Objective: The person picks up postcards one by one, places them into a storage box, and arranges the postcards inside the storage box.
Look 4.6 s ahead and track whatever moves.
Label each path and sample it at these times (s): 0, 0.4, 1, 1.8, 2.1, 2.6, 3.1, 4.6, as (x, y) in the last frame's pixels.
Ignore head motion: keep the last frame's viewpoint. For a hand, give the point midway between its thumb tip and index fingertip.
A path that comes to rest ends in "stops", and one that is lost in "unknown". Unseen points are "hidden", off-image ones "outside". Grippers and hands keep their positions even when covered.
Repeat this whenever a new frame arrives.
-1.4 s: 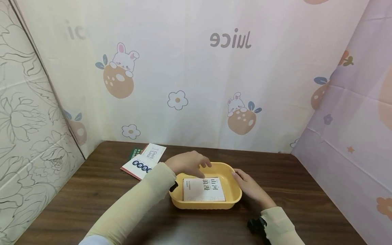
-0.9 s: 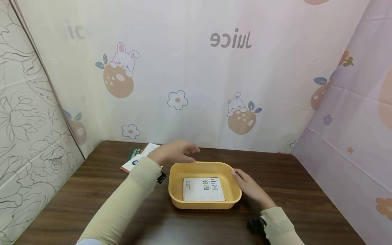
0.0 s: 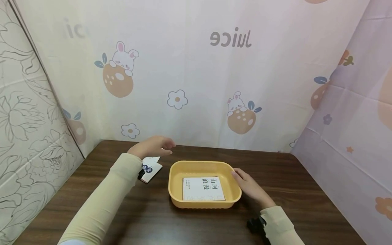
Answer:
white postcard with blue circles: (147, 169) (147, 169) (144, 167) (145, 166) (145, 165) (145, 164) (143, 164) (154, 151)
left hand: (179, 151) (160, 157) (152, 166) (153, 169) (152, 166) (152, 164) (155, 158) (162, 140)

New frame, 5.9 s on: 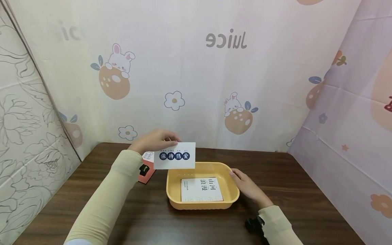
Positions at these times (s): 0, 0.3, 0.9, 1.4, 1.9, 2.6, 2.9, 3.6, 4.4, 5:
white postcard with blue circles: (175, 156) (181, 160) (190, 167) (196, 175) (200, 181) (202, 186) (201, 187) stops
left hand: (184, 144) (191, 148) (199, 156) (204, 164) (208, 169) (209, 177) (208, 181) (207, 184) (206, 182) (205, 172)

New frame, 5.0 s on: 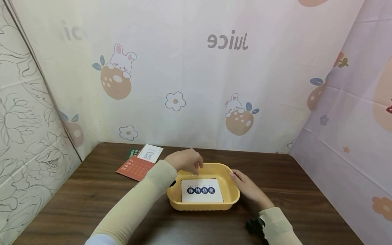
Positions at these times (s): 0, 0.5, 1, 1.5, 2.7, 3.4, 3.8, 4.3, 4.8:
left hand: (206, 173) (194, 161) (181, 158) (163, 158) (148, 166) (147, 169) (148, 165) (150, 158) (152, 154)

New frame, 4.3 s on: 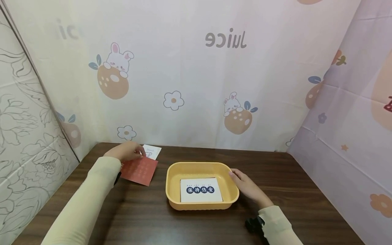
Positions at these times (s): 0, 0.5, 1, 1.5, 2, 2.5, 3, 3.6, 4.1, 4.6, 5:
red postcard with gold lettering: (138, 169) (141, 166) (146, 160) (150, 149) (160, 143) (168, 148) (180, 156) (192, 165) (196, 172) (199, 180) (200, 185)
left hand: (148, 158) (151, 154) (157, 148) (159, 139) (165, 131) (172, 135) (185, 144) (198, 154) (201, 160) (203, 167) (204, 173)

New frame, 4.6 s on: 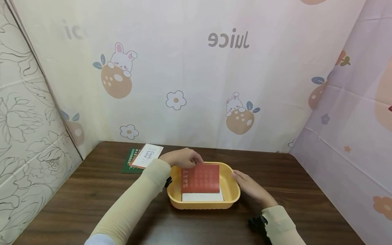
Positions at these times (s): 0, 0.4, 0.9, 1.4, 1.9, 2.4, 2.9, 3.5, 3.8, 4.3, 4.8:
red postcard with gold lettering: (200, 179) (201, 184) (201, 185) (201, 187) stops
left hand: (204, 166) (206, 173) (204, 174) (205, 176) (205, 182) (205, 184) (209, 177) (198, 158) (191, 154) (171, 147) (157, 150)

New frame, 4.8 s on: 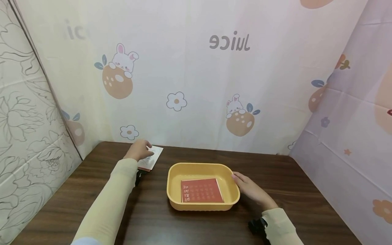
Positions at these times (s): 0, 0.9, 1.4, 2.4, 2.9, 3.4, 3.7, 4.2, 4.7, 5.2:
white Good Luck postcard: (149, 157) (149, 156) (149, 156) (150, 152) (153, 150) (158, 143) (162, 139) (174, 140) (186, 144) (198, 154)
left hand: (157, 151) (150, 159) (148, 159) (148, 150) (149, 145) (153, 135) (158, 130) (171, 129) (183, 132) (196, 142)

